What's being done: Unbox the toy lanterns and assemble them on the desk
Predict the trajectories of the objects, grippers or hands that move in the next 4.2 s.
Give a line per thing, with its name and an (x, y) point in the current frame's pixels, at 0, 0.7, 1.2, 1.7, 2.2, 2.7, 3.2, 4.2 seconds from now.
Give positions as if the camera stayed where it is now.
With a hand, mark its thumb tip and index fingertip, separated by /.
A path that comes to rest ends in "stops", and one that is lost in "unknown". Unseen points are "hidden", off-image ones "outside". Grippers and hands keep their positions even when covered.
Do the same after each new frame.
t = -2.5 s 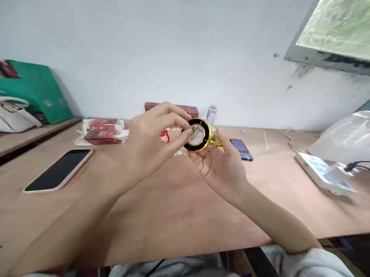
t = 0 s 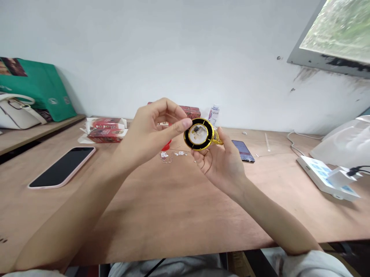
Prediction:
gold toy lantern: (202, 135) (183, 135) stops
left hand: (193, 122)/(186, 121) (184, 161)/(187, 158) (180, 157)/(178, 158) (184, 159)/(184, 157) (185, 161)/(186, 160) (186, 162)/(188, 160) (188, 164)/(189, 164) (166, 142)/(155, 128)
right hand: (216, 124)/(198, 129) (182, 126)/(182, 125) (195, 167)/(191, 163) (200, 160)/(198, 162) (199, 164)/(197, 165) (199, 166)/(195, 167) (197, 165)/(195, 168) (190, 163)/(188, 164)

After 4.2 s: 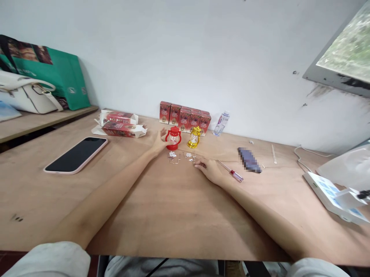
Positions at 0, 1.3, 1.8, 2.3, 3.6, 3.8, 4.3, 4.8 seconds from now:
left hand: (175, 142)/(166, 127) (178, 144)/(174, 137) (178, 145)/(174, 135) (178, 145)/(175, 136) (178, 145)/(176, 137) (179, 145)/(175, 138) (180, 146)/(171, 138) (179, 143)/(171, 136)
right hand: (197, 166)/(195, 167) (191, 165)/(191, 166) (189, 161)/(189, 162) (189, 164)/(188, 165) (174, 134)/(171, 131) (176, 134)/(173, 131) (174, 134)/(174, 133) (175, 133)/(178, 134)

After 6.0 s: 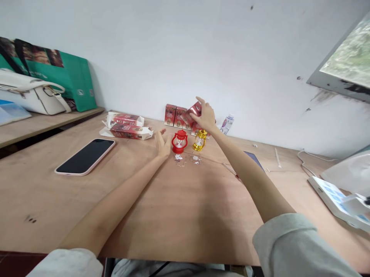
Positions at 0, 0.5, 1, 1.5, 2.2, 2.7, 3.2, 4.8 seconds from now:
red lantern box: (193, 114) (201, 165) (204, 165) (200, 162) (204, 163) (210, 164) (206, 156) (212, 181)
gold toy lantern: hidden hidden hidden hidden hidden hidden (210, 159) (228, 157)
left hand: (171, 134)/(166, 130) (184, 171)/(183, 151) (179, 173)/(182, 153) (177, 168)/(175, 149) (179, 170)/(179, 152) (181, 170)/(184, 157) (176, 162)/(178, 151) unknown
right hand: (191, 114)/(198, 103) (209, 162)/(206, 160) (203, 172)/(203, 160) (216, 169)/(210, 165) (205, 166)/(202, 166) (205, 166)/(203, 167) (218, 158)/(215, 160) (198, 180)/(206, 160)

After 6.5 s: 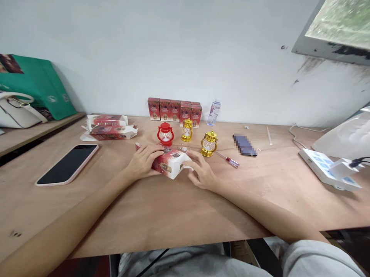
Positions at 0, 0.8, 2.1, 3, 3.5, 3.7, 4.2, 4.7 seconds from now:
red lantern box: (169, 162) (172, 157) (120, 125) (112, 120) stops
gold toy lantern: (209, 143) (209, 143) (209, 143) (209, 143) (196, 150) (189, 156) (189, 154) (187, 163)
left hand: (167, 172)/(165, 154) (173, 166)/(175, 153) (123, 129)/(127, 118) (138, 143)/(143, 134) (179, 169)/(185, 161) (180, 170)/(183, 162) (168, 157)/(167, 165) (174, 157)/(172, 162)
right hand: (190, 172)/(181, 166) (180, 174)/(186, 170) (191, 167)/(194, 151) (203, 150)/(218, 136) (193, 159)/(197, 145) (188, 165)/(192, 148) (190, 161)/(194, 151) (196, 152)/(196, 159)

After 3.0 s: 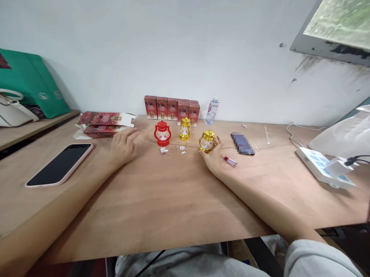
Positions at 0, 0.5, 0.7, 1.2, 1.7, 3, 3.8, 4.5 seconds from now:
gold toy lantern: (207, 142) (193, 149) (187, 155) (186, 154) (184, 162) (180, 162) (179, 163) (182, 166)
left hand: (134, 142)/(139, 133) (176, 169)/(182, 160) (177, 170)/(180, 162) (165, 156)/(164, 165) (172, 156)/(169, 161) (170, 159)/(170, 163) (169, 158)/(168, 162) (167, 158)/(168, 164)
right hand: (201, 149)/(216, 135) (191, 158)/(195, 144) (186, 165)/(190, 148) (187, 160)/(192, 150) (193, 151)/(194, 158) (189, 153)/(187, 160) (190, 153)/(187, 160) (194, 154)/(193, 160)

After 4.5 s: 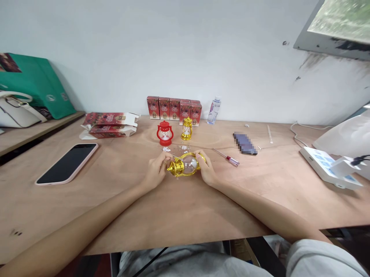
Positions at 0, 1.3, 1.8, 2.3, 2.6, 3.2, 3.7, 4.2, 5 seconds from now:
gold toy lantern: (184, 165) (221, 136) (207, 134) (198, 146) (191, 157) (181, 161) (181, 158) (174, 151) (177, 157)
left hand: (169, 157)/(170, 163) (203, 140)/(206, 137) (189, 127)/(185, 122) (191, 132)/(192, 123) (183, 161)/(190, 146) (175, 159)/(177, 148) (178, 159)/(176, 147) (174, 155)/(168, 141) (179, 165)/(171, 148)
right hand: (196, 154)/(194, 159) (231, 137)/(227, 139) (218, 132)/(212, 134) unknown

